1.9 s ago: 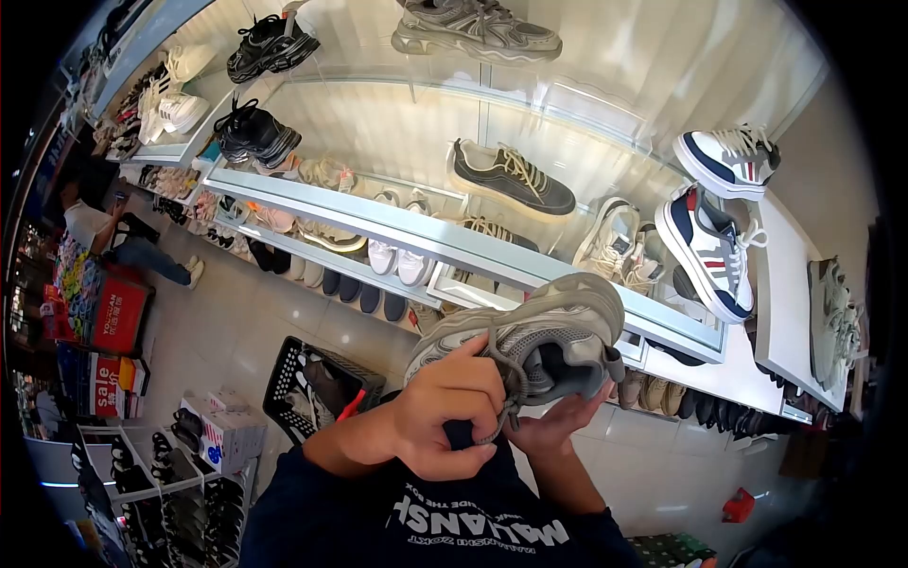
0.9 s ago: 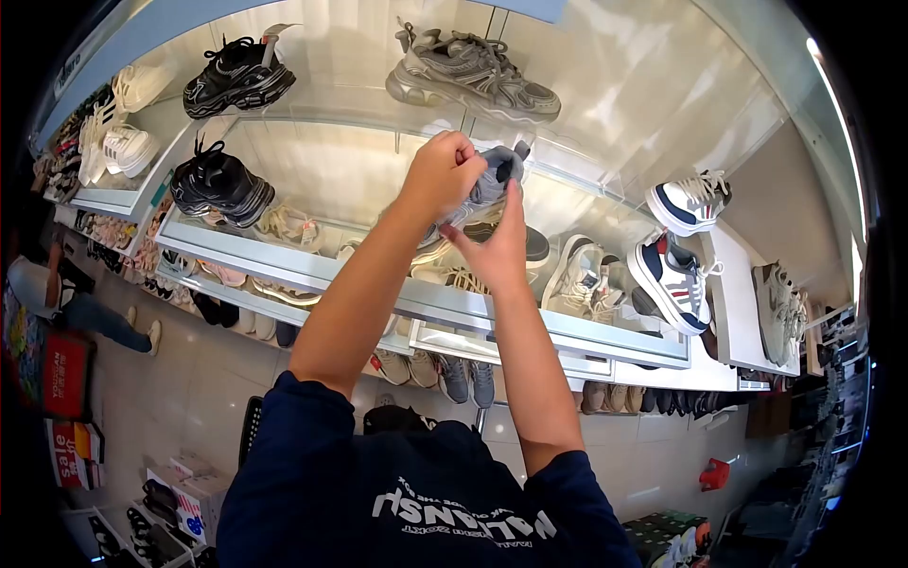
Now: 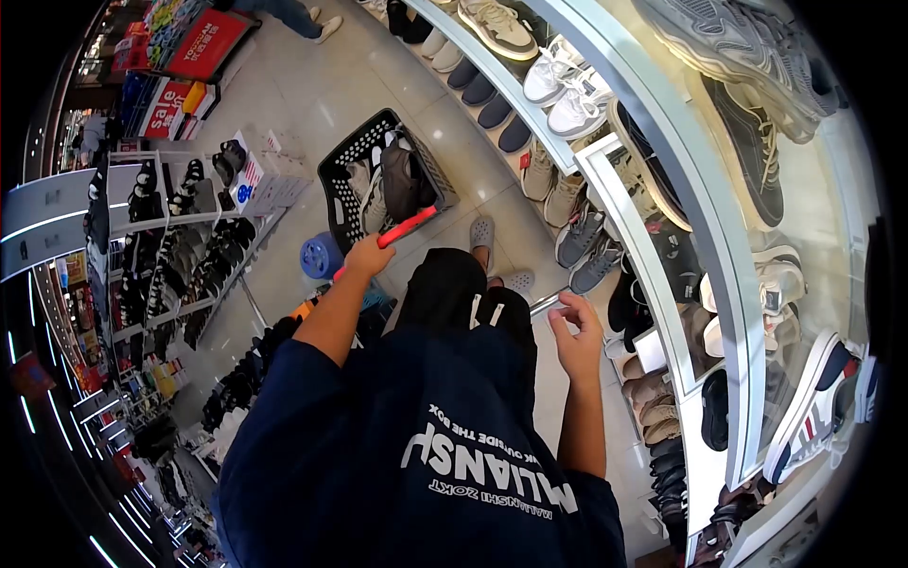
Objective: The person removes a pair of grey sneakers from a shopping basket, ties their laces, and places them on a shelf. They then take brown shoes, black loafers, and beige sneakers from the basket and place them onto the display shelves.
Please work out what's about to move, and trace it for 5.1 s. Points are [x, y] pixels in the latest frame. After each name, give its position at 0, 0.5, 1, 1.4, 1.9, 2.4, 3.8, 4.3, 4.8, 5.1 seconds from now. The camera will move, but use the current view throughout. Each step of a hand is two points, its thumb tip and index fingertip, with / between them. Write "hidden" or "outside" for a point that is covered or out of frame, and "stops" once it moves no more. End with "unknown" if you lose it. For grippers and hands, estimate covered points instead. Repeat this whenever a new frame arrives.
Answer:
black shopping basket with red handle: [383, 185] [391, 207] [395, 224] [394, 243] [419, 291] [460, 334] [497, 446] [488, 409] stops
brown lace-up shoe: [397, 182] [397, 182] [397, 182] [397, 182] [397, 182] [397, 182] [397, 182] [511, 419] [494, 428] [473, 427]
brown lace-up shoe: hidden hidden hidden hidden hidden hidden [520, 418] [520, 418] [520, 418] [510, 399]
left hand: [392, 250]/[381, 244] [413, 276]/[400, 272] [426, 260]/[412, 285] [429, 286]/[417, 291] [451, 338]/[436, 331] [471, 394]/[452, 382] [528, 513]/[517, 504] [520, 454]/[509, 449] [503, 448]/[488, 434] [485, 440]/[480, 432]
right hand: [551, 314]/[561, 299] [596, 310]/[605, 297] [548, 359]/[562, 343] [520, 377]/[534, 358] [466, 457]/[480, 441] [518, 490]/[528, 472] [542, 502]/[544, 492] [521, 436]/[526, 417] [500, 451]/[506, 446] [507, 415]/[510, 397]

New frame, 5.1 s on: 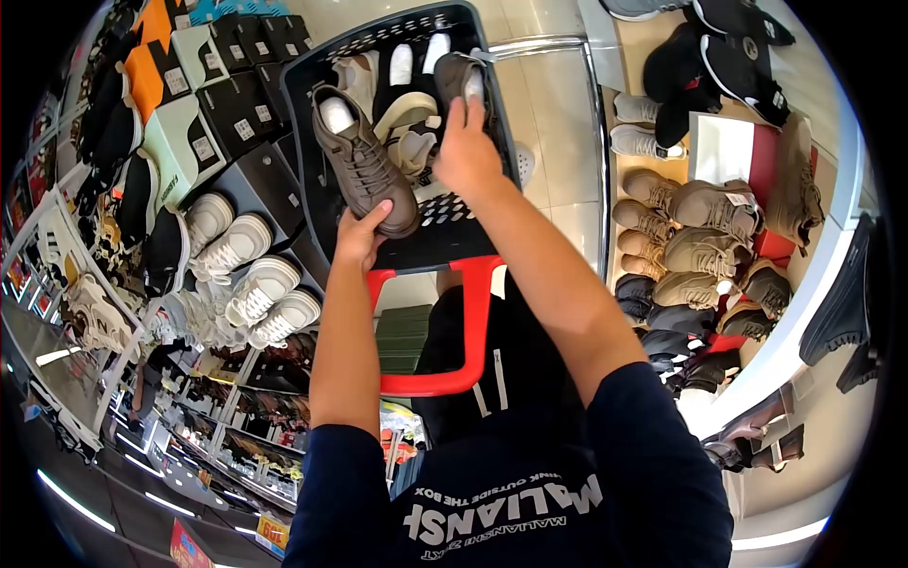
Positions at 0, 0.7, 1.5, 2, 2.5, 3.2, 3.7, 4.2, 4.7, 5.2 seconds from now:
black shopping basket with red handle: [402, 142] [402, 142] [402, 142] [402, 142] [402, 142] [402, 142] [405, 157] [400, 164] [386, 153] [337, 56]
brown lace-up shoe: [363, 163] [358, 162] [629, 496] [761, 444] [798, 396] stops
brown lace-up shoe: [461, 97] [434, 156] [628, 531] [737, 493] [779, 433] stops
left hand: [387, 203]/[379, 189] [377, 222]/[371, 186] [539, 491]/[583, 454] [730, 447]/[765, 408] [781, 393]/[802, 356] [555, 412]/[552, 392] [434, 393]/[415, 355] [420, 376]/[421, 353] [418, 362]/[417, 339] [329, 262]/[325, 237]
right hand: [446, 146]/[460, 106] [455, 160]/[446, 144] [630, 526]/[638, 530] [744, 493]/[741, 498] [784, 436]/[784, 441] [718, 431]/[722, 429] [512, 438]/[529, 420] [439, 403]/[450, 372] [438, 352]/[448, 331] [377, 217]/[381, 199]

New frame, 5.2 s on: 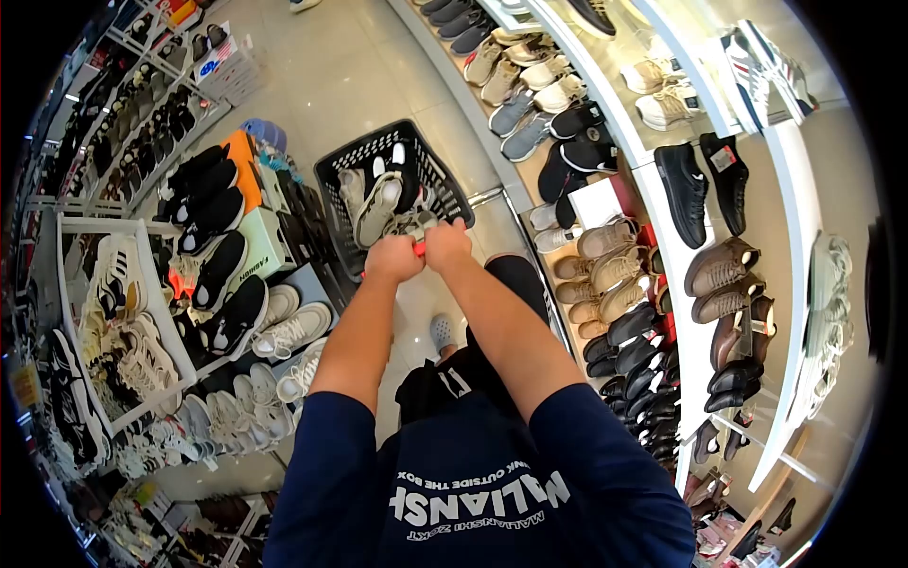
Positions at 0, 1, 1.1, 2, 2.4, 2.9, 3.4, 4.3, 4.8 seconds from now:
black shopping basket with red handle: [390, 195] [360, 99] [357, 90] [365, 27] [345, 39] stops
beige sneaker with dark trim: [377, 209] [377, 209] [377, 209] [377, 209] [338, 99] [326, 101] [325, 53] outside outside
beige sneaker with dark trim: [410, 224] [410, 224] [410, 224] [410, 224] [353, 154] [358, 174] [359, 139] [587, 63] [652, 56]
left hand: [420, 254]/[413, 252] [378, 160]/[371, 159] [374, 145]/[366, 146] [333, 95]/[328, 102] [336, 100]/[330, 93] [326, 87]/[317, 89] [315, 43]/[301, 44] outside outside
right hand: [434, 245]/[433, 243] [390, 156]/[387, 154] [382, 146]/[380, 144] [355, 55]/[356, 62] [362, 102]/[364, 105] [354, 114]/[365, 115] [359, 43]/[369, 40] outside outside

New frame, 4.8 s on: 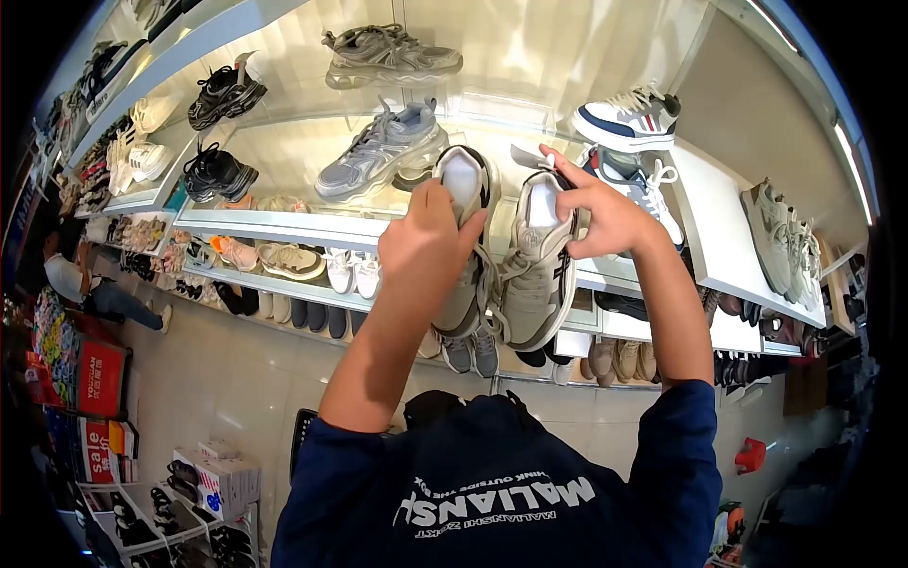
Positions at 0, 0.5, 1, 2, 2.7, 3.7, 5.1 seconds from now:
left hand: [481, 219]/[445, 204] [495, 214]/[481, 175] [525, 230]/[541, 224] [509, 180]/[516, 185] [514, 250]/[525, 244] [566, 206]/[571, 193] [553, 230]/[547, 224]
right hand: [574, 244]/[577, 223] [585, 225]/[573, 205] [570, 286]/[570, 257] [672, 234]/[631, 224] [576, 221]/[573, 208] [575, 213]/[578, 198] [573, 220]/[573, 210]

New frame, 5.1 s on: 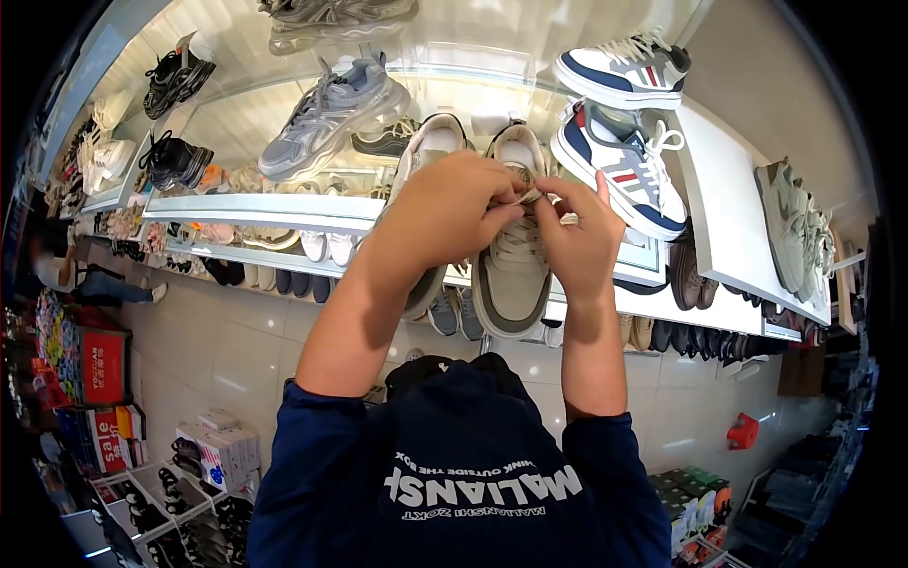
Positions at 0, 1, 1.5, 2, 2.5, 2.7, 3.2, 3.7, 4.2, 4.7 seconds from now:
beige sneaker with dark trim: [514, 231] [519, 231] [516, 233] [516, 230] [503, 227] [491, 212] [460, 208] stops
left hand: [513, 211]/[506, 202] [510, 195]/[526, 184] [512, 199]/[507, 185] [461, 194]/[448, 192] [419, 208]/[409, 166] [424, 200]/[423, 182] [401, 176]/[401, 166] [411, 164]/[409, 159] [395, 165]/[392, 155] [417, 185]/[420, 168]
right hand: [543, 196]/[542, 184] [536, 214]/[545, 194] [549, 203]/[554, 203] [575, 213]/[579, 216] [557, 234]/[575, 207] [455, 268]/[462, 245] [429, 204]/[456, 187] [431, 180]/[442, 164] [424, 181]/[427, 174] [435, 192]/[442, 184]

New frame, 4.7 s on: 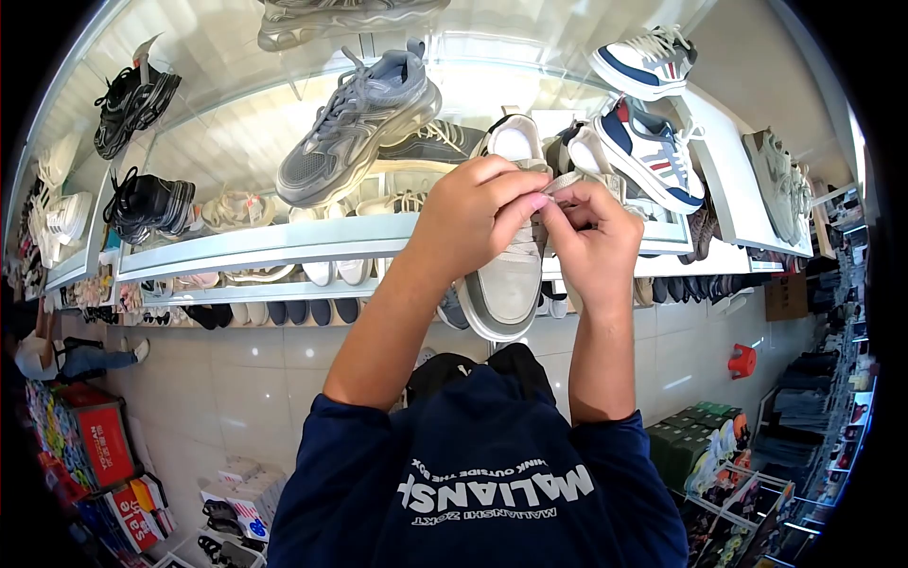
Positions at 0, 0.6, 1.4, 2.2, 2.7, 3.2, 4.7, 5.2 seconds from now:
beige sneaker with dark trim: [508, 230] [531, 229] [522, 233] [515, 240] [516, 242] [511, 243] [539, 236] [528, 228]
left hand: [536, 200]/[541, 183] [511, 202]/[492, 199] [525, 198]/[525, 184] [525, 205]/[515, 191] [510, 199]/[492, 187] [512, 197]/[503, 188] [455, 194]/[459, 185] [501, 325]/[467, 289]
right hand: [547, 206]/[556, 197] [553, 198]/[551, 183] [547, 190]/[550, 164] [550, 202]/[560, 196] [559, 204]/[564, 199] [561, 194]/[585, 192] [600, 196]/[603, 192] [630, 304]/[633, 266]

